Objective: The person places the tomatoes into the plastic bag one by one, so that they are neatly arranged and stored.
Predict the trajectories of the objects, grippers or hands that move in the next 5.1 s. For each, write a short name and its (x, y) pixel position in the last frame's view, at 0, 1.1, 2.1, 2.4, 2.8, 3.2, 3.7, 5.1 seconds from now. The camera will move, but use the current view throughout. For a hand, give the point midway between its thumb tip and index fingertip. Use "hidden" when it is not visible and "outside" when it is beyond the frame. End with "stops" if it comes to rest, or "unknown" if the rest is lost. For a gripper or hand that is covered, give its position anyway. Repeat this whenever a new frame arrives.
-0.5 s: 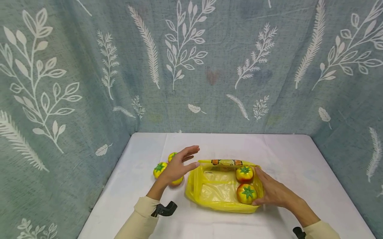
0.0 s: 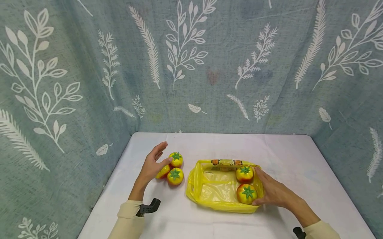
yellow-red tomato with green top: (162, 172) (162, 172) (162, 172) (162, 170) (163, 170) (162, 169) (161, 170) (163, 163)
left hand: (162, 150) (150, 164) (154, 168) (154, 169) (155, 170) (155, 169) (154, 169) (156, 162)

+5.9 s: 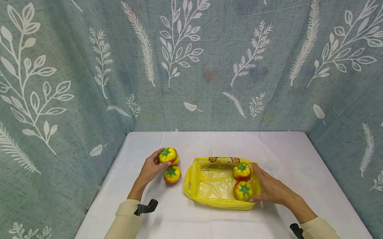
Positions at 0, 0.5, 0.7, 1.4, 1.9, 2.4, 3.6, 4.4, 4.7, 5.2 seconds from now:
yellow-red tomato with green top: (168, 156) (177, 153) (183, 154) (202, 160) (211, 166) (219, 172) (226, 182) (227, 187) (227, 188) (226, 190)
left hand: (161, 155) (171, 152) (177, 153) (195, 158) (205, 164) (212, 170) (219, 180) (221, 185) (221, 187) (220, 189)

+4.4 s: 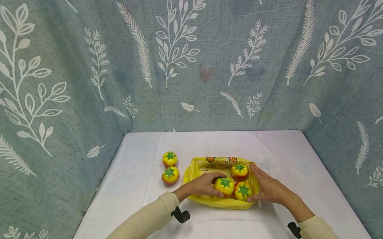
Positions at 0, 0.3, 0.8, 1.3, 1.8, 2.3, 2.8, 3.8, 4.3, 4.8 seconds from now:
left hand: (218, 185) (218, 187) (217, 189) (217, 189) (217, 189) (218, 187) (215, 181) (186, 164) (170, 162) (159, 166)

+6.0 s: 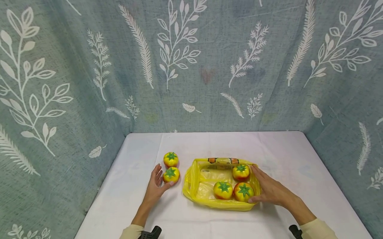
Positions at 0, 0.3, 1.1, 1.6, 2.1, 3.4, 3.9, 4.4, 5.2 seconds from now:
yellow-red tomato with green top: (172, 175) (172, 175) (172, 175) (173, 175) (172, 172) (178, 163) (182, 161) (188, 160) (199, 161)
left hand: (159, 172) (162, 172) (165, 174) (165, 174) (165, 171) (171, 162) (175, 160) (181, 159) (192, 160)

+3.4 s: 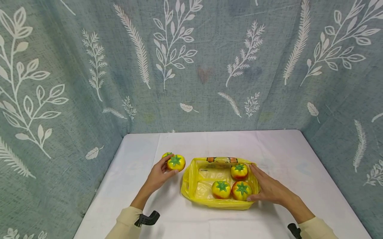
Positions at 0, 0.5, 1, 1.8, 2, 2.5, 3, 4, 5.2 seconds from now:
yellow-red tomato with green top: (176, 163) (180, 161) (186, 160) (196, 161) (198, 162) (204, 164) (208, 165) (215, 167) (221, 169)
left hand: (169, 162) (173, 160) (179, 160) (190, 160) (192, 161) (197, 162) (201, 164) (208, 166) (215, 167)

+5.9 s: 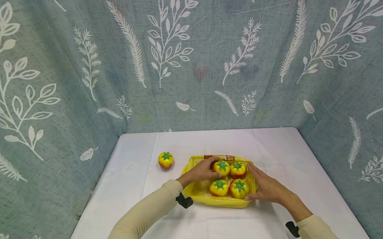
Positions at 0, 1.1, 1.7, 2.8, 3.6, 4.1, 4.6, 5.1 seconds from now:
left hand: (214, 167) (214, 169) (214, 169) (214, 166) (211, 166) (207, 164) (203, 162) (199, 159)

